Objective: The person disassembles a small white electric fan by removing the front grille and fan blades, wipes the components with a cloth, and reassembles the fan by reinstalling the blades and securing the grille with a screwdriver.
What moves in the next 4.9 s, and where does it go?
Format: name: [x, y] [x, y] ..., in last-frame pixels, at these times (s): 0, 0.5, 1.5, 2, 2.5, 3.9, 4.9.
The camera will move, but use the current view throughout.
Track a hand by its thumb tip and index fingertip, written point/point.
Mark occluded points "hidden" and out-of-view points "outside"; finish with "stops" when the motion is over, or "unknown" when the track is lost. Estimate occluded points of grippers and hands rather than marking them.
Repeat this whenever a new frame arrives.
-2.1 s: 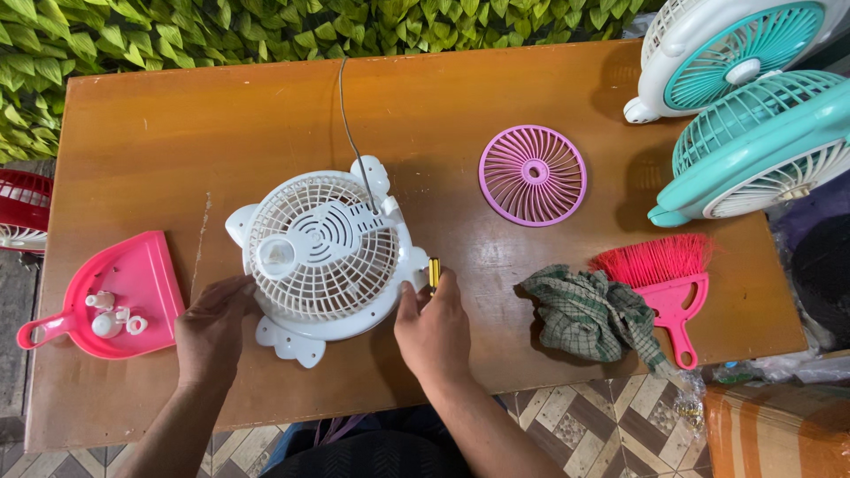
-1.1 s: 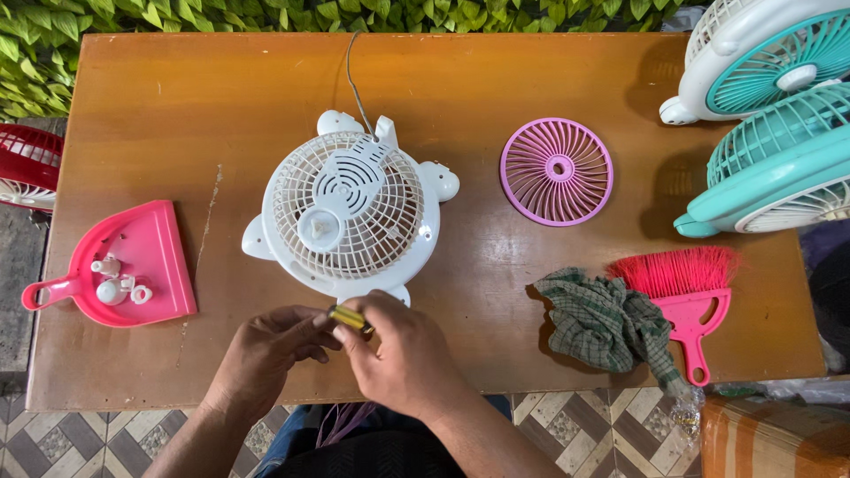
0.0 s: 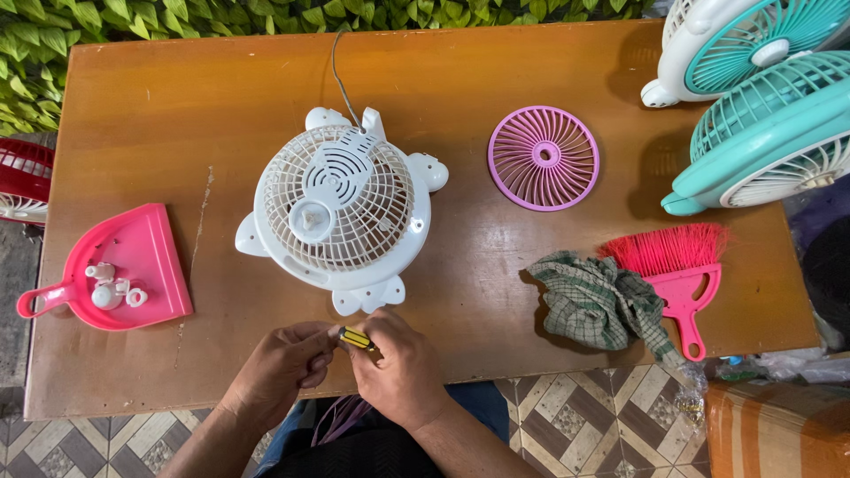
small white electric fan: [340, 206] [339, 208] [364, 204] [364, 204] [364, 204] [352, 206] [349, 206]
yellow and black screwdriver: [355, 339] [405, 315] [395, 282] [372, 310] [376, 310] [391, 259] [406, 270]
left hand: [329, 327]/[345, 337] [279, 268]/[293, 278] [350, 290]/[372, 306] [355, 307]/[363, 319] [355, 300]/[362, 319] [342, 283]/[363, 303] [339, 283]/[356, 298]
right hand: [347, 341]/[358, 342] [381, 329]/[385, 329] [367, 292]/[373, 294] [359, 323]/[374, 320] [364, 320]/[376, 312] [370, 278]/[377, 290] [396, 267]/[410, 263]

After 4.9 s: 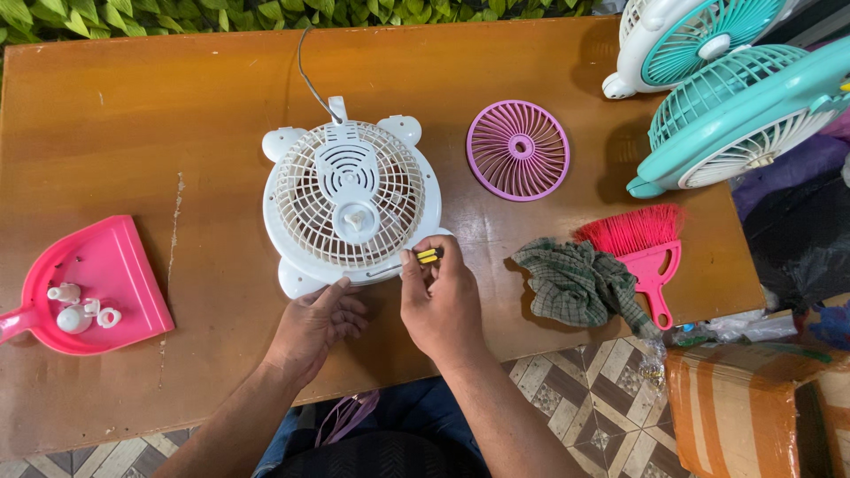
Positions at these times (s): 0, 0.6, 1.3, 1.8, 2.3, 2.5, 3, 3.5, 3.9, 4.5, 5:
yellow and black screwdriver: [414, 260] hidden hidden hidden hidden hidden hidden hidden hidden [487, 242] [486, 296]
left hand: [343, 279]/[359, 294] [343, 279]/[363, 291] [336, 278]/[360, 288] [340, 276]/[361, 288] [338, 279]/[360, 287] [337, 279]/[358, 286] [339, 279]/[360, 285] [340, 282]/[361, 288] [342, 280]/[365, 285] [332, 291]/[348, 309] [41, 309]/[37, 308]
right hand: [405, 257]/[417, 253] [357, 270]/[373, 264] [361, 277]/[360, 235] [351, 274]/[344, 236] [365, 280]/[359, 234] [339, 270]/[335, 235] [362, 283]/[365, 256] [362, 279]/[361, 243] [373, 278]/[374, 255] [497, 230]/[493, 222] [508, 292]/[504, 295]

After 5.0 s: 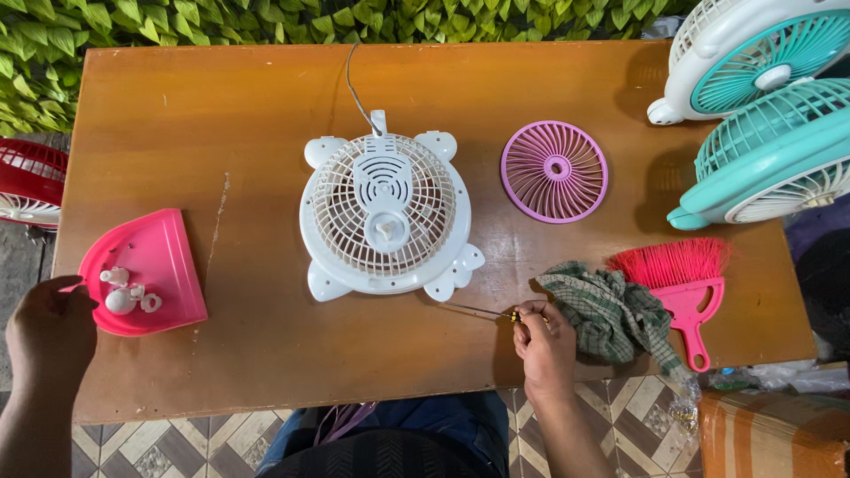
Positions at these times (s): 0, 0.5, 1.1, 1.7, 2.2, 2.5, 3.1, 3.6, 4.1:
yellow and black screwdriver: [502, 315] [497, 320] [498, 320] [497, 321] [500, 319] [517, 309] [519, 274] [518, 276] [514, 285]
left hand: [87, 289]/[83, 288] [97, 274]/[103, 271] [101, 271]/[102, 266] [102, 285]/[96, 276] [97, 278]/[90, 277] [250, 305]/[256, 295] [282, 204]/[285, 195] [290, 207]/[293, 194] [291, 214]/[293, 197]
right hand: [525, 313]/[521, 315] [515, 311]/[512, 316] [515, 311]/[512, 317] [514, 313]/[510, 318] [515, 313]/[511, 316] [532, 307]/[531, 310] [537, 273]/[533, 274] [534, 275]/[529, 276] [532, 282]/[526, 285]

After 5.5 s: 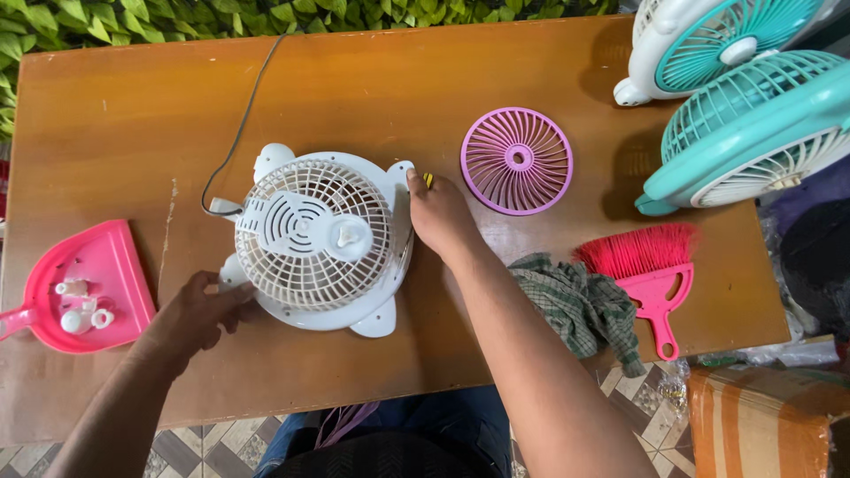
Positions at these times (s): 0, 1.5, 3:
yellow and black screwdriver: [426, 183] [363, 300] hidden
left hand: [249, 284]/[235, 288] [308, 307]/[294, 347] [309, 310]/[295, 348]
right hand: [413, 172]/[416, 194] [346, 302]/[365, 300] [352, 313]/[350, 289]

